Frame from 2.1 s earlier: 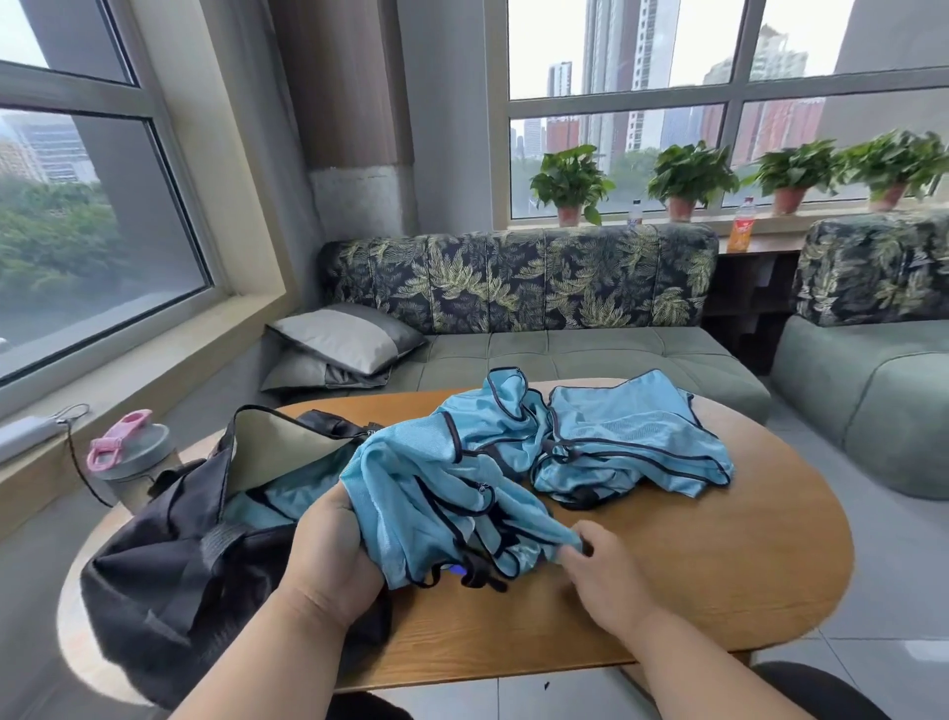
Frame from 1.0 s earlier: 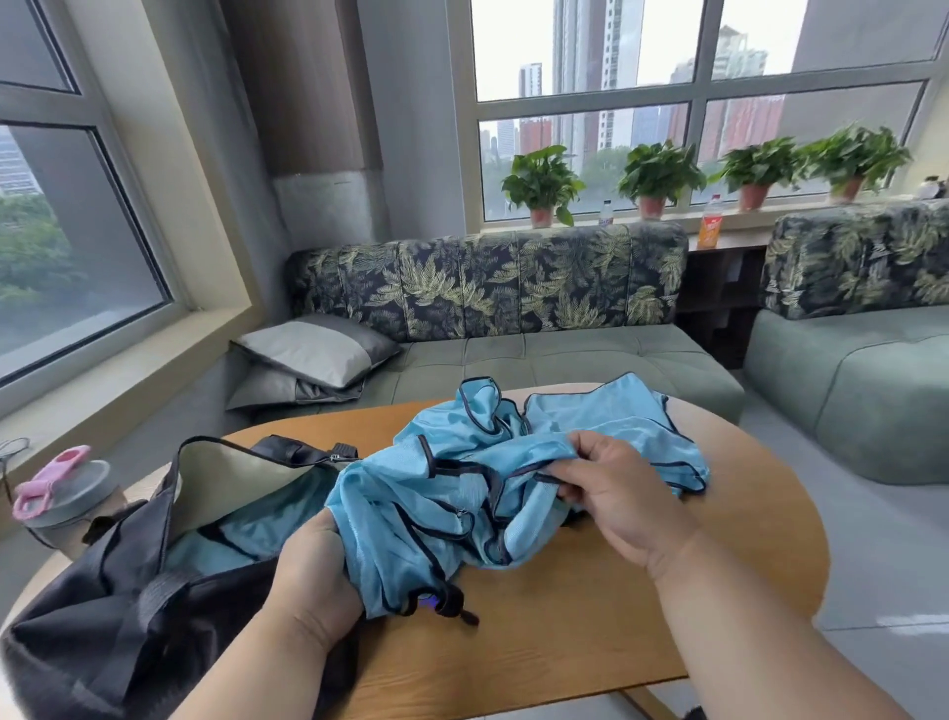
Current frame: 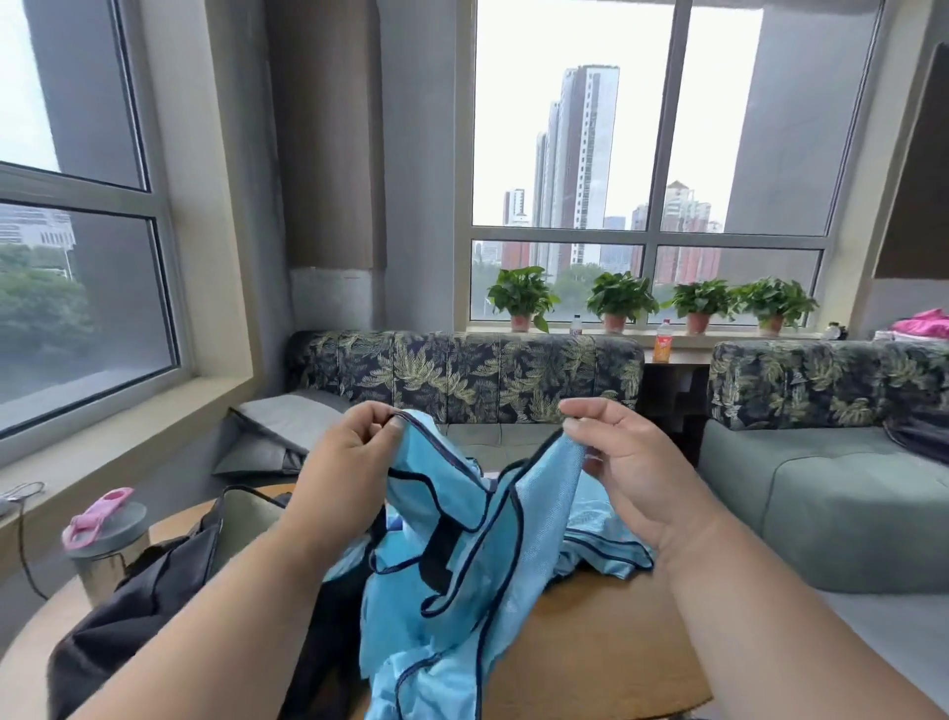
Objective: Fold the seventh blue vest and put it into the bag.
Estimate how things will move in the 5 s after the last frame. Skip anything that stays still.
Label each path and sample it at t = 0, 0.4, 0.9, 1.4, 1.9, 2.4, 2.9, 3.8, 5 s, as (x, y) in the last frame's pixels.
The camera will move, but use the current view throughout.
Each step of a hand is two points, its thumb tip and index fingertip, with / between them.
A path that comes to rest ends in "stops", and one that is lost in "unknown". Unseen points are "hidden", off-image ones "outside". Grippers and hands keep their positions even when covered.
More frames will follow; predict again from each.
light blue vest with black trim: (452, 586) (451, 567) (443, 598) (473, 582) (475, 600) (460, 575) (456, 604) (454, 579) (490, 596)
left hand: (406, 412)/(412, 425) (304, 295)/(322, 310) (350, 400)/(365, 392) (433, 447)/(432, 471) (478, 503)/(449, 490) (458, 410)/(457, 420) (431, 395)/(433, 400) (404, 337)/(435, 345) (435, 372)/(419, 378)
right hand: (562, 428)/(555, 413) (636, 319)/(642, 302) (574, 307)/(576, 290) (510, 312)/(510, 296) (504, 322)/(496, 286) (486, 359)/(455, 332) (523, 459)/(512, 441) (507, 593)/(496, 601) (560, 352)/(564, 308)

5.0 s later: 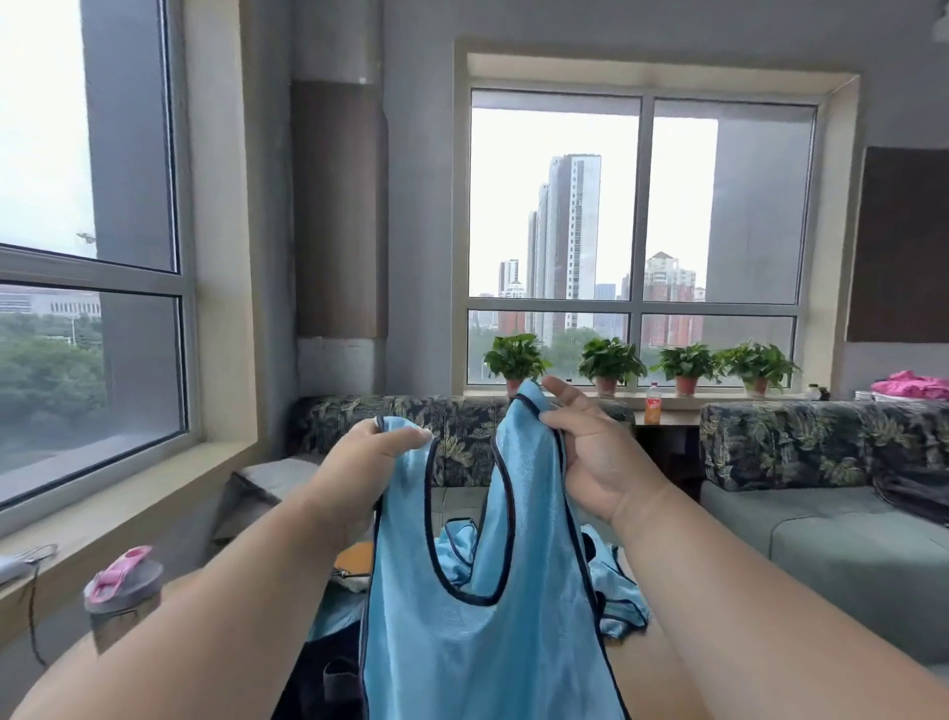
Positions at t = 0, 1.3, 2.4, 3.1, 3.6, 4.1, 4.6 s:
light blue vest with black trim: (482, 624) (474, 647) (467, 644) (467, 652) (465, 653) (454, 666) (455, 674)
left hand: (437, 434)/(423, 440) (465, 518)/(458, 492) (475, 540)/(454, 503) (448, 520)/(436, 501) (443, 509)/(435, 499) (435, 497)/(450, 503) (426, 517)/(451, 528)
right hand: (536, 417)/(537, 382) (519, 488)/(498, 506) (501, 511)/(491, 521) (501, 504)/(501, 534) (505, 507)/(499, 533) (473, 536)/(478, 521) (482, 518)/(481, 519)

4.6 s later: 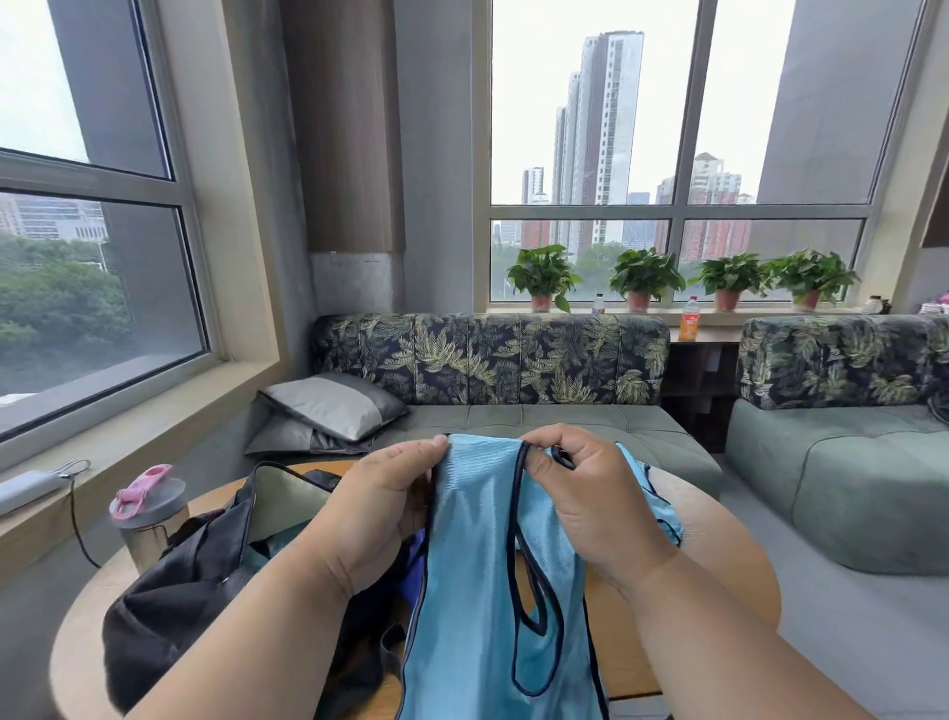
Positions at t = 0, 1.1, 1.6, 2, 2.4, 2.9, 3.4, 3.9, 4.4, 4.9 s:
light blue vest with black trim: (486, 616) (496, 624) (501, 620) (509, 609) (514, 598) (529, 598) (525, 627) (536, 612) (534, 611) (509, 626)
left hand: (449, 444)/(478, 457) (443, 453)/(462, 472) (453, 436)/(496, 454) (476, 413)/(487, 437) (469, 394)/(452, 387) (477, 377)/(463, 368) (453, 370)/(463, 377) (515, 395)/(519, 400) (496, 396)/(506, 414) (483, 429)/(493, 441)
right hand: (515, 445)/(514, 446) (530, 449)/(525, 439) (539, 438)/(533, 434) (552, 416)/(546, 413) (556, 396)/(553, 394) (560, 381)/(560, 384) (611, 347)/(587, 308) (554, 369)/(546, 327) (522, 397)/(542, 376) (509, 470)/(511, 472)

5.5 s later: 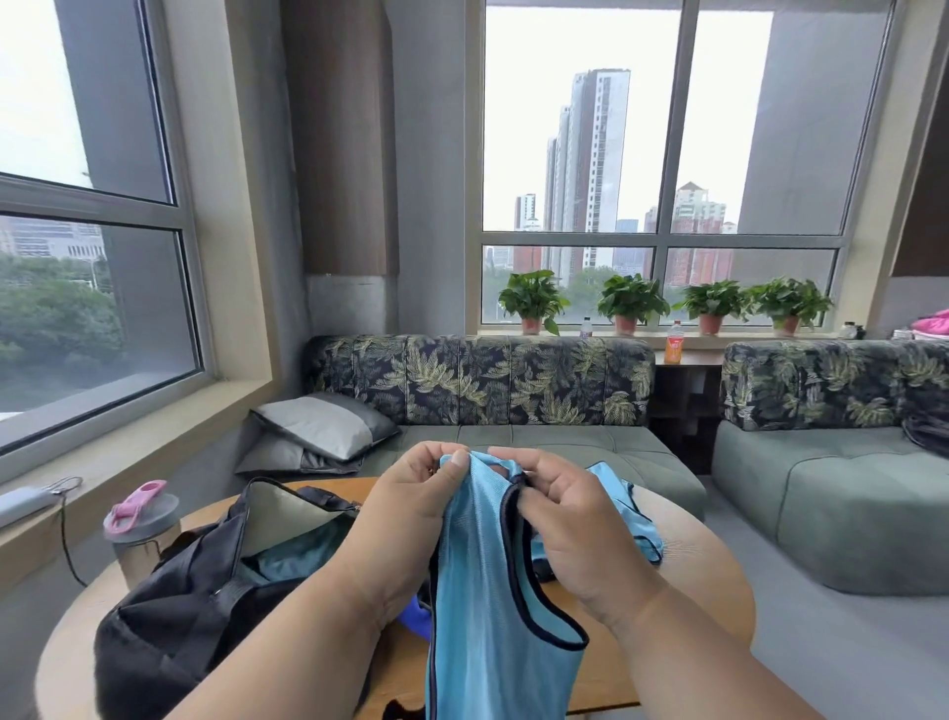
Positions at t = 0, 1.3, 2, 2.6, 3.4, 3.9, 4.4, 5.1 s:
light blue vest with black trim: (497, 631) (492, 650) (503, 640) (504, 638) (468, 618) (440, 618) (441, 632) (432, 623)
left hand: (473, 449)/(475, 464) (440, 450)/(447, 453) (453, 483)/(445, 472) (459, 493)/(484, 486) (443, 434)/(457, 413) (414, 421)/(428, 402) (421, 429)/(429, 408) (380, 438)/(392, 422)
right hand: (510, 490)/(490, 458) (476, 512)/(479, 500) (503, 479)/(494, 476) (501, 477)/(494, 469) (483, 556)/(481, 545) (476, 582)/(479, 602) (475, 576)/(436, 579) (459, 631)/(489, 624)

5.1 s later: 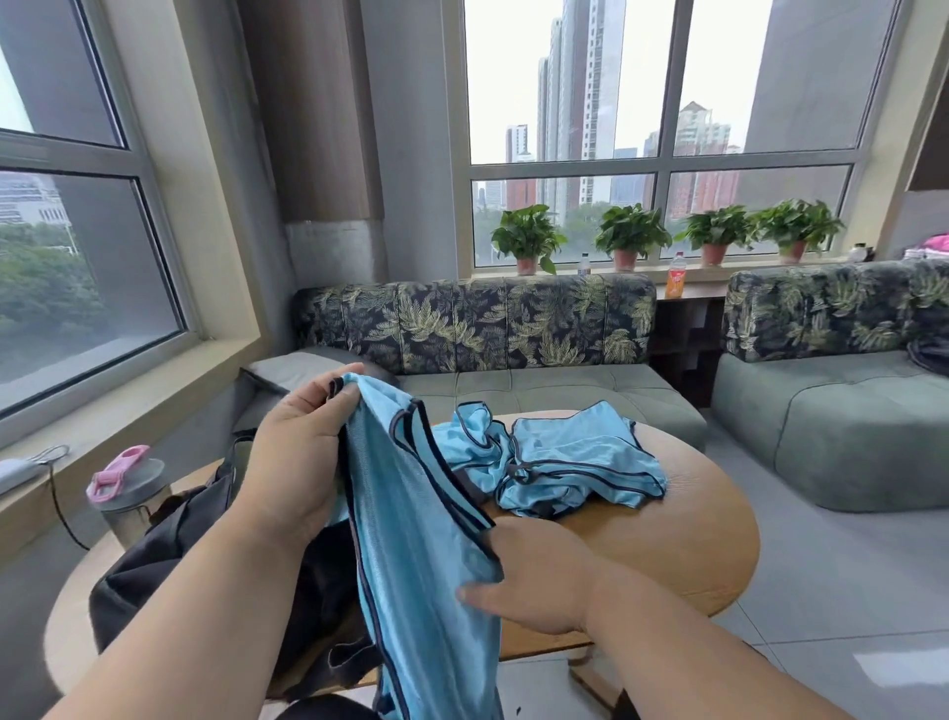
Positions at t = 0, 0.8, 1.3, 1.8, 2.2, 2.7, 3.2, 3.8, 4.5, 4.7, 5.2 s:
light blue vest with black trim: (427, 579) (451, 517) (483, 519) (499, 536) (491, 520) (517, 515) (506, 499) (485, 515) (468, 550) (468, 555) (493, 572)
left hand: (358, 388)/(369, 370) (357, 334)/(365, 335) (408, 392)/(446, 417) (484, 505)/(511, 505) (439, 438)/(465, 456) (480, 487)/(545, 520) (464, 478)/(497, 473) (454, 442)/(472, 425) (452, 461)/(459, 450) (447, 452)/(455, 447) (440, 463)/(464, 466)
right hand: (457, 583)/(489, 573) (504, 444)/(514, 444) (482, 416)/(501, 433) (498, 427)/(473, 434) (503, 415)/(472, 412) (509, 414)/(481, 412) (539, 410)/(506, 404) (562, 430)/(547, 419) (522, 522)/(506, 537) (525, 515)/(513, 541) (544, 485)/(506, 488)

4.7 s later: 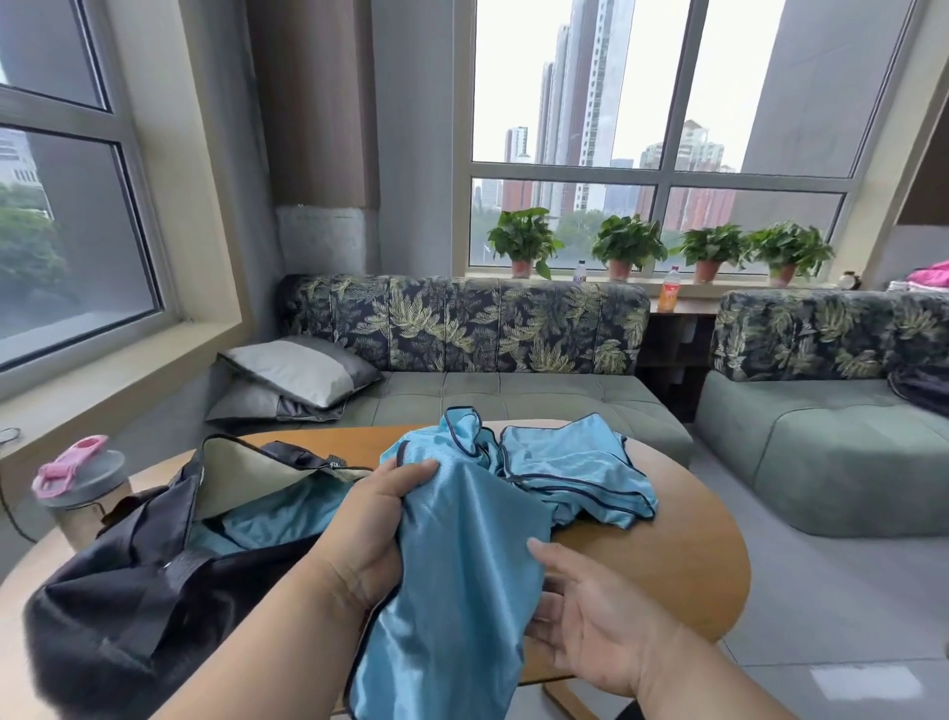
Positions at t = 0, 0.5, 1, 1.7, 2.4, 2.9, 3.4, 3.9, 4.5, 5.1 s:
light blue vest with black trim: (457, 586) (485, 608) (501, 583) (490, 586) (557, 475) (523, 535) (513, 603) (505, 608) (510, 635) (508, 648)
left hand: (441, 471)/(448, 464) (432, 483)/(457, 485) (429, 516)/(490, 543) (445, 497)/(467, 511) (508, 375)/(504, 370) (456, 580)/(462, 569) (472, 638)/(467, 645) (442, 680)/(456, 650) (426, 674)/(441, 646) (420, 664)/(436, 643)
right hand: (522, 546)/(506, 571) (546, 515)/(503, 514) (550, 450)/(509, 462) (561, 498)/(537, 494) (623, 372)/(613, 373) (585, 573)/(566, 557) (574, 639)/(548, 613) (574, 653)/(554, 616) (566, 664)/(563, 625) (543, 699)/(540, 657)

